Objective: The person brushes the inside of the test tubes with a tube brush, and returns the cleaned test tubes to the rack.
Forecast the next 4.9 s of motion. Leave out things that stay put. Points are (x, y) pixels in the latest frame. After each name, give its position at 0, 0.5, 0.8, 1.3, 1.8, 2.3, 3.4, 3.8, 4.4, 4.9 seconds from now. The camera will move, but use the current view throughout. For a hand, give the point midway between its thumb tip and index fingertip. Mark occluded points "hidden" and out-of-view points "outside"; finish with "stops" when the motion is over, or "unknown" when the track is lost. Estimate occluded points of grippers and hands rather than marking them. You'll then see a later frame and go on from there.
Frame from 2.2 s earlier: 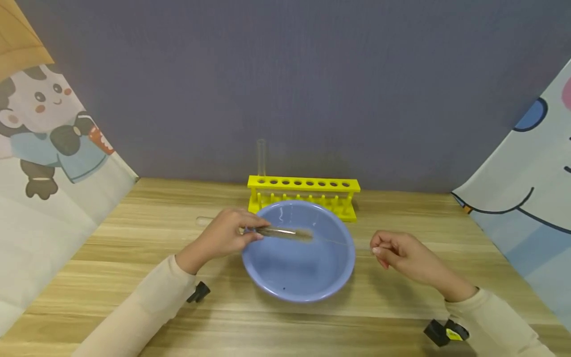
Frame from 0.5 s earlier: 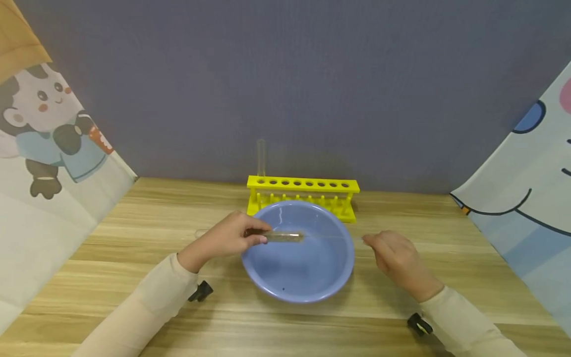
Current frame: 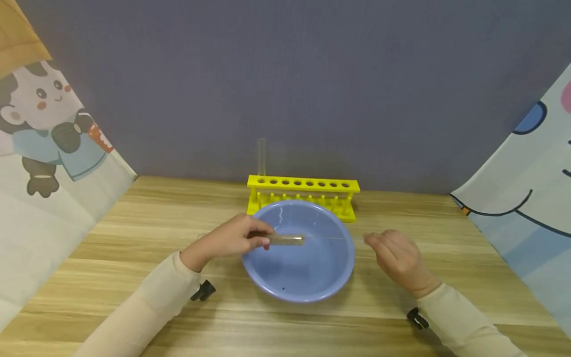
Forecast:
clear glass test tube: (250, 238) (250, 241) (251, 240) (252, 238) (256, 238) (258, 237) (264, 243) (266, 244) (267, 245) (272, 239)
wire-handled tube brush: (304, 239) (299, 243) (295, 243) (290, 243) (286, 242) (284, 241) (276, 244) (275, 245) (272, 245) (277, 240)
left hand: (274, 243) (274, 246) (275, 245) (278, 244) (279, 244) (281, 244) (290, 250) (291, 250) (294, 251) (297, 246)
right hand: (379, 239) (372, 243) (366, 247) (352, 257) (349, 261) (344, 262) (344, 248) (340, 248) (334, 256) (335, 258)

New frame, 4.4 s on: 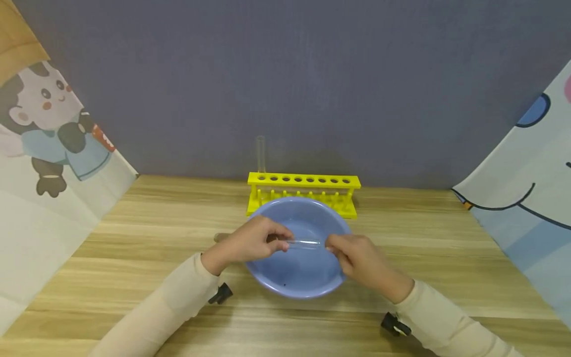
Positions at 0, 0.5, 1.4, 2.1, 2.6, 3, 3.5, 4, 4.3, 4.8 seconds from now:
clear glass test tube: (268, 241) (272, 235) (272, 229) (270, 233) (267, 235) (266, 237) (263, 239) (260, 238) (258, 236) (258, 227)
wire-handled tube brush: (272, 241) (277, 236) (284, 233) (285, 236) (289, 238) (293, 240) (299, 243) (300, 242) (302, 243) (309, 235)
left hand: (294, 247) (297, 242) (297, 239) (293, 240) (290, 242) (289, 245) (285, 246) (282, 243) (280, 241) (279, 233)
right hand: (334, 252) (335, 253) (345, 256) (344, 251) (354, 247) (359, 246) (367, 247) (364, 252) (366, 255) (376, 253)

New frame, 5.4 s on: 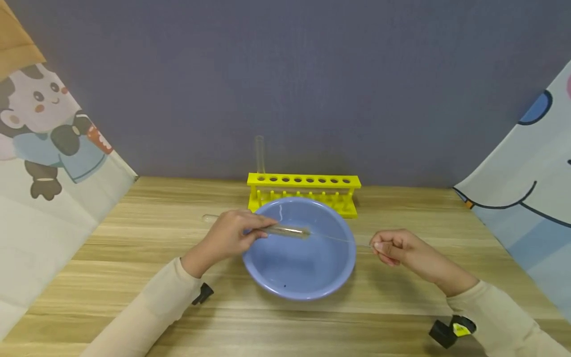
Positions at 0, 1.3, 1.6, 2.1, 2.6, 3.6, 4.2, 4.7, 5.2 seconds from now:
clear glass test tube: (253, 225) (248, 230) (245, 231) (241, 232) (239, 230) (236, 226) (234, 223) stops
wire-handled tube brush: (313, 234) (322, 234) (325, 235) (330, 236) (338, 235) (339, 233) (341, 231) stops
left hand: (274, 231) (267, 234) (266, 236) (263, 236) (260, 236) (255, 232) (255, 228) stops
right hand: (380, 253) (389, 245) (392, 244) (399, 243) (410, 241) (402, 246) (405, 247) stops

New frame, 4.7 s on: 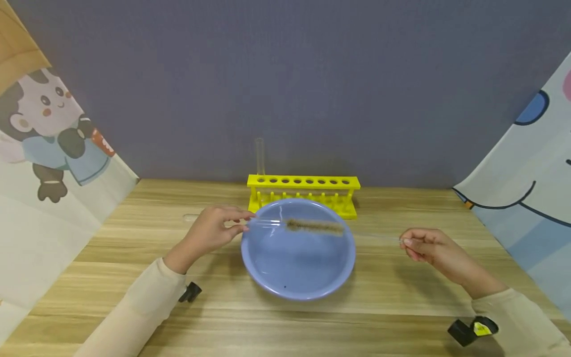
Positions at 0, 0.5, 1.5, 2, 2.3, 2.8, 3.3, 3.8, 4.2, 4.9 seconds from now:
clear glass test tube: (233, 221) (234, 221) (234, 220) (232, 224) (235, 230) (235, 231) (237, 238) (239, 236) (241, 234) (244, 232)
wire-handled tube brush: (345, 231) (344, 232) (338, 231) (336, 232) (338, 236) (333, 233) (328, 239) (325, 239) (320, 240) (313, 237)
left hand: (252, 225) (253, 225) (254, 223) (255, 229) (257, 235) (259, 234) (261, 243) (263, 242) (263, 241) (266, 237)
right hand: (410, 247) (407, 248) (397, 253) (394, 253) (395, 247) (396, 240) (396, 238) (392, 240) (384, 246) (377, 252)

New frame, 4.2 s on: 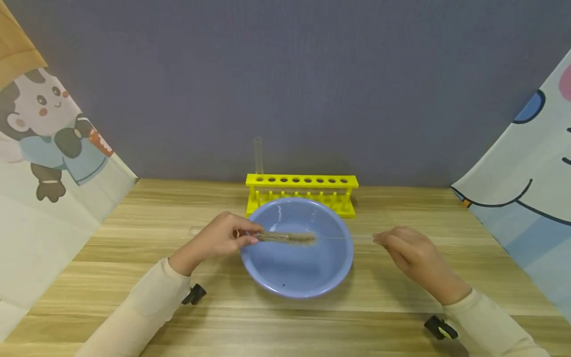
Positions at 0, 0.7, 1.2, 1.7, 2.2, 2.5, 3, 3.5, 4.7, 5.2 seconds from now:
clear glass test tube: (239, 233) (242, 231) (244, 230) (245, 230) (246, 229) (245, 230) (246, 233) (248, 235) (254, 238) (256, 237)
wire-handled tube brush: (318, 238) (311, 236) (309, 235) (304, 239) (301, 238) (299, 237) (296, 236) (293, 238) (285, 240) (281, 239)
left hand: (262, 239) (264, 236) (267, 234) (268, 237) (269, 237) (269, 237) (271, 238) (273, 240) (279, 243) (282, 243)
right hand: (382, 243) (375, 250) (370, 250) (366, 259) (363, 260) (360, 257) (356, 250) (359, 245) (346, 251) (342, 252)

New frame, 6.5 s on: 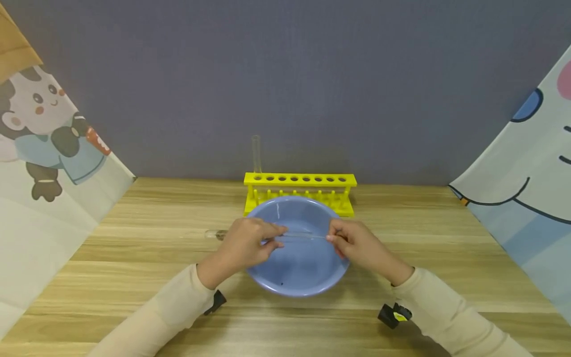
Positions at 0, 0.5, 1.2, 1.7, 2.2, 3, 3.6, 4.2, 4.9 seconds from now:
clear glass test tube: (259, 235) (261, 237) (264, 238) (263, 237) (260, 242) (257, 239) (250, 236) (244, 227) (234, 220)
wire-handled tube brush: (272, 236) (270, 237) (270, 238) (277, 237) (286, 241) (293, 238) (303, 236) (314, 232) (319, 231)
left hand: (288, 239) (291, 241) (293, 243) (290, 243) (285, 249) (281, 244) (274, 240) (267, 233) (258, 227)
right hand: (333, 244) (329, 242) (332, 242) (340, 240) (351, 239) (360, 243) (368, 242) (379, 241) (384, 243)

